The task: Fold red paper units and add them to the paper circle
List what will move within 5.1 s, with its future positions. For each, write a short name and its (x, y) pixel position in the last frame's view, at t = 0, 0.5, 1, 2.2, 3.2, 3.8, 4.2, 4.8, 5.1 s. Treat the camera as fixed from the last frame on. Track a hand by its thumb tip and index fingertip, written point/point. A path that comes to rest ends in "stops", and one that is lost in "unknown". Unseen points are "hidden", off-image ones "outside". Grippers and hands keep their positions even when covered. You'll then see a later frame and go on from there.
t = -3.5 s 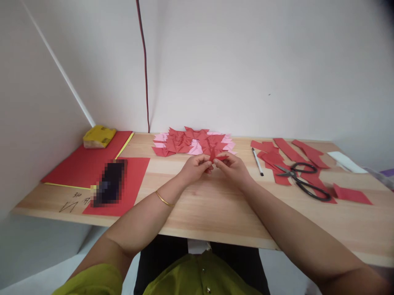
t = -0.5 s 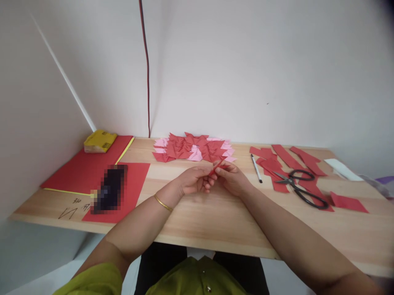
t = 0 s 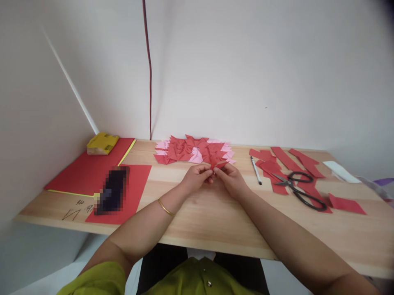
right hand: (215, 169)/(215, 171) (214, 171)/(215, 168) (216, 171)/(216, 173) (216, 170)/(217, 174) (214, 171)/(213, 172) (221, 164)/(215, 174) (216, 167)/(215, 173) (213, 170)/(218, 176) (212, 172)/(216, 177)

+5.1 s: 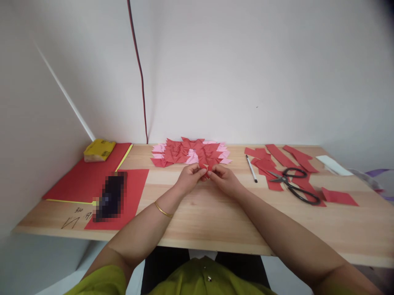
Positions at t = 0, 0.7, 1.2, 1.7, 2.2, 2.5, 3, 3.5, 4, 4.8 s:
small folded red paper piece: (207, 169) (207, 170) (205, 169) (205, 170) (204, 177) (205, 171) (206, 168) (208, 168) (209, 170) (210, 176)
left hand: (208, 170)/(205, 172) (205, 166)/(205, 173) (210, 172)/(207, 171) (210, 174)/(208, 173) (207, 171)/(204, 170) (201, 164)/(199, 160) (208, 169)/(203, 173) (211, 174)/(209, 175) (210, 175)/(210, 176) (208, 181)/(208, 185)
right hand: (208, 173)/(212, 178) (207, 175)/(208, 179) (207, 175)/(208, 179) (206, 177)/(205, 181) (205, 183)/(210, 188) (206, 175)/(213, 182) (208, 172)/(213, 176) (208, 173)/(209, 172) (213, 168)/(211, 173) (212, 169)/(212, 179)

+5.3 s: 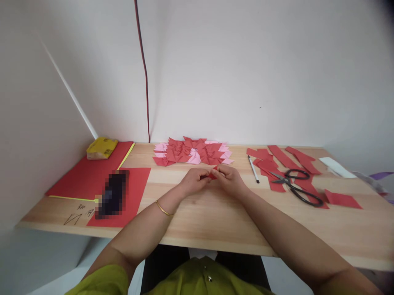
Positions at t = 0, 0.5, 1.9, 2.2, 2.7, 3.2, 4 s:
left hand: (210, 180)/(211, 183) (210, 179)/(210, 182) (211, 173)/(211, 175) (211, 173)/(211, 173) (211, 173)/(210, 176) (212, 175)/(211, 177) (209, 171)/(206, 176)

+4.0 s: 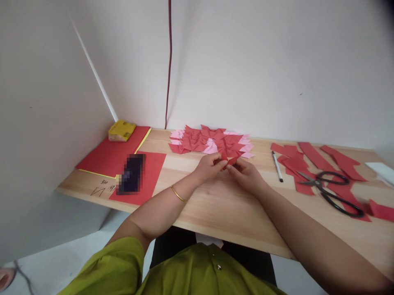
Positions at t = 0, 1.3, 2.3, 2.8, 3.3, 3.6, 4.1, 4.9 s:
left hand: (228, 162)/(223, 167) (229, 165)/(227, 162) (230, 167)/(229, 160) (227, 165)/(223, 159) (227, 163)/(223, 158) (228, 162)/(222, 159) (228, 163)/(223, 158) (231, 164)/(229, 159)
right hand: (227, 166)/(226, 168) (231, 164)/(231, 159) stops

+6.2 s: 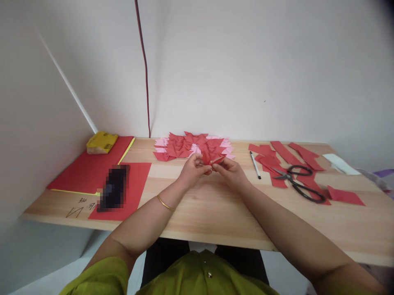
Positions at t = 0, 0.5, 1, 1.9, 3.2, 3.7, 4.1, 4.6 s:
small folded red paper piece: (211, 161) (211, 162) (212, 163) (211, 165) (217, 170) (213, 164) (214, 164) (210, 162)
left hand: (213, 167)/(205, 161) (213, 167)/(208, 165) (215, 169)/(214, 167) (214, 169)/(213, 171) (213, 174)/(208, 179) (215, 168)/(213, 173) (216, 169)/(214, 173) (210, 164)/(209, 168)
right hand: (214, 166)/(211, 165) (213, 166)/(213, 163) (212, 167)/(212, 167) (215, 164)/(214, 168) (224, 158)/(217, 167) (212, 167)/(213, 173) (217, 164)/(217, 176) (230, 153)/(215, 167)

